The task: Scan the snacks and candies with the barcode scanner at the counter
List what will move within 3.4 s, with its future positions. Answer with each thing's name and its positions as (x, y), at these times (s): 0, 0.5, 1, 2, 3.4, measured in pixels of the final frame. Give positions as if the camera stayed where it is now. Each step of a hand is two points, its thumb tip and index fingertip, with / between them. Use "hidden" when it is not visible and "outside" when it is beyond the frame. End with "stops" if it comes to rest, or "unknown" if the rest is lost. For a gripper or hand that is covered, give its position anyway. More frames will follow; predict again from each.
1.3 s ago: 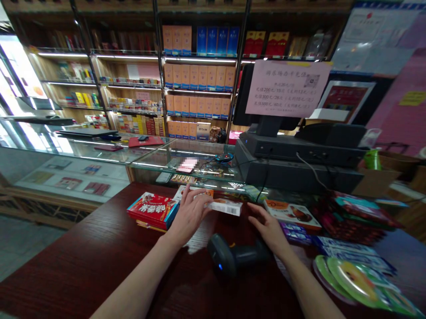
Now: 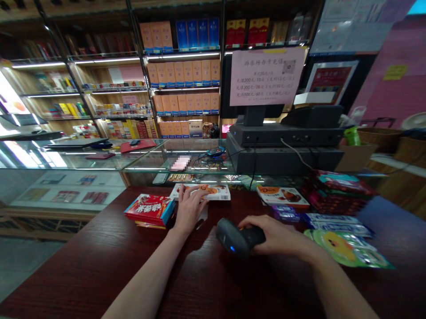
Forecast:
black barcode scanner: (240, 238) (258, 223) (258, 225) (235, 242) (237, 243)
white and orange Dove chocolate box: (212, 192) (213, 192) (213, 193) (215, 193) (227, 200)
right hand: (254, 252)/(239, 232) (270, 238)/(259, 222) (270, 242)/(258, 226) (251, 251)/(238, 229) (250, 209)/(246, 193)

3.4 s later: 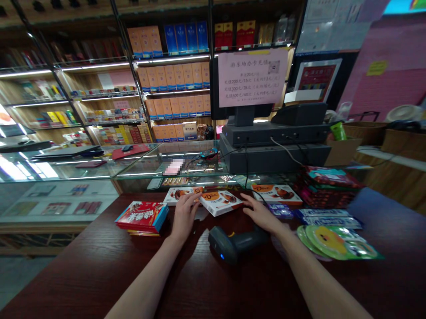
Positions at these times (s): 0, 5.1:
white and orange Dove chocolate box: (221, 202) (184, 190)
left hand: (198, 202)/(201, 194) (250, 204)/(262, 194)
right hand: (244, 209)/(240, 193) (279, 201)/(272, 189)

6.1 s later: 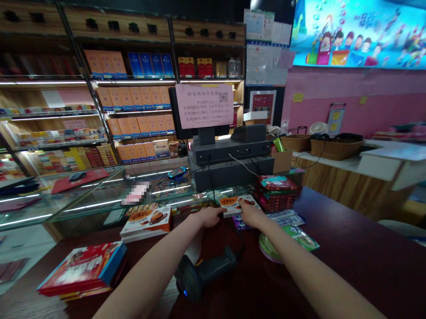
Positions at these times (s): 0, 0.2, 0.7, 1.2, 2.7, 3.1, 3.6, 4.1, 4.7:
white and orange Dove chocolate box: (237, 205) (236, 204) (234, 205) (232, 204) (195, 215) (194, 218) (190, 224) (180, 218) (179, 218)
left hand: (218, 219)/(226, 209) (219, 219)/(227, 210) (220, 221)/(226, 212) (216, 214)/(222, 201) (170, 236)/(171, 213) (170, 237)/(174, 216) (170, 232)/(172, 219) (170, 230)/(175, 222) (169, 229)/(175, 220)
right hand: (245, 213)/(239, 203) (248, 210)/(244, 202) (249, 207)/(246, 200) (248, 202)/(243, 198) (214, 221)/(211, 212) (211, 223)/(210, 218) (211, 225)/(207, 217) (210, 236)/(205, 225) (213, 284)/(195, 258)

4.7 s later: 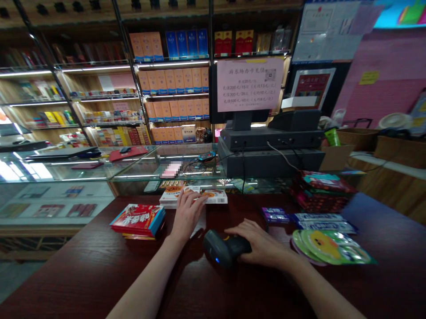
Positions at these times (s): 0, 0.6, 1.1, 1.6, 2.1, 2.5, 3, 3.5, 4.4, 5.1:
black barcode scanner: (227, 248) (255, 229) (263, 227) (264, 228) (253, 239) (240, 247) stops
white and orange Dove chocolate box: (211, 197) (211, 197) (212, 198) (213, 198) (212, 198) (212, 198) (217, 202) (229, 210) (225, 204) (220, 195)
left hand: (202, 204)/(207, 198) (203, 206)/(208, 199) (204, 206)/(209, 200) (204, 206)/(209, 200) (204, 206)/(209, 200) (203, 206)/(208, 199) (201, 207)/(207, 201) (206, 211)/(213, 206) (210, 212)/(203, 195) (202, 215)/(198, 182)
right hand: (240, 260)/(224, 234) (266, 244)/(251, 221) (275, 243)/(259, 220) (277, 244)/(260, 221) (268, 254)/(250, 232) (258, 261)/(241, 238) (257, 244)/(245, 231) (256, 215)/(249, 195) (251, 215)/(246, 199) (248, 207)/(246, 189)

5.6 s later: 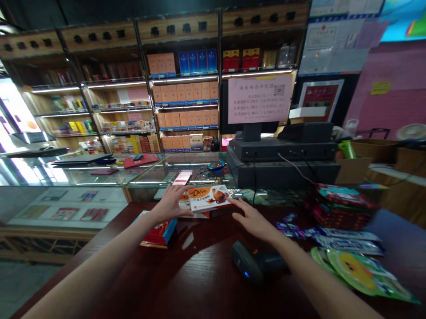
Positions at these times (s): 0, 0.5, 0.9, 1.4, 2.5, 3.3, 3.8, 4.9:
white and orange Dove chocolate box: (208, 198) (179, 196) (170, 195) (169, 195) (169, 202) stops
bunch of red and blue snack packs: (158, 231) (158, 231) (158, 231) (158, 231) (158, 231) (149, 228) (149, 229) (173, 206)
left hand: (193, 214)/(193, 189) (178, 213)/(183, 191) (171, 211)/(179, 191) (173, 207)/(181, 191) (146, 208)/(144, 204) (140, 219)/(142, 216) (141, 221)/(144, 218) (163, 200)/(163, 199)
right hand: (234, 215)/(225, 198) (219, 217)/(210, 202) (211, 216)/(203, 203) (208, 216)/(200, 205) (170, 240)/(177, 209) (163, 248)/(172, 209) (164, 250)/(169, 213) (187, 223)/(187, 194)

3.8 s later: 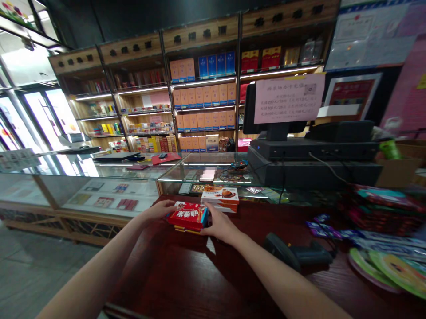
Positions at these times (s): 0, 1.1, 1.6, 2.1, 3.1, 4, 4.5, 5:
bunch of red and blue snack packs: (188, 215) (207, 197) (219, 192) stops
left hand: (181, 208)/(180, 207) (198, 191)/(195, 191) (211, 184)/(207, 185) (209, 185)/(207, 186) (209, 189)/(207, 186) unknown
right hand: (202, 235)/(203, 203) (221, 213)/(219, 187) (232, 202)/(231, 181) (234, 198)/(231, 183) (235, 193)/(233, 188) (234, 202)/(230, 201) stops

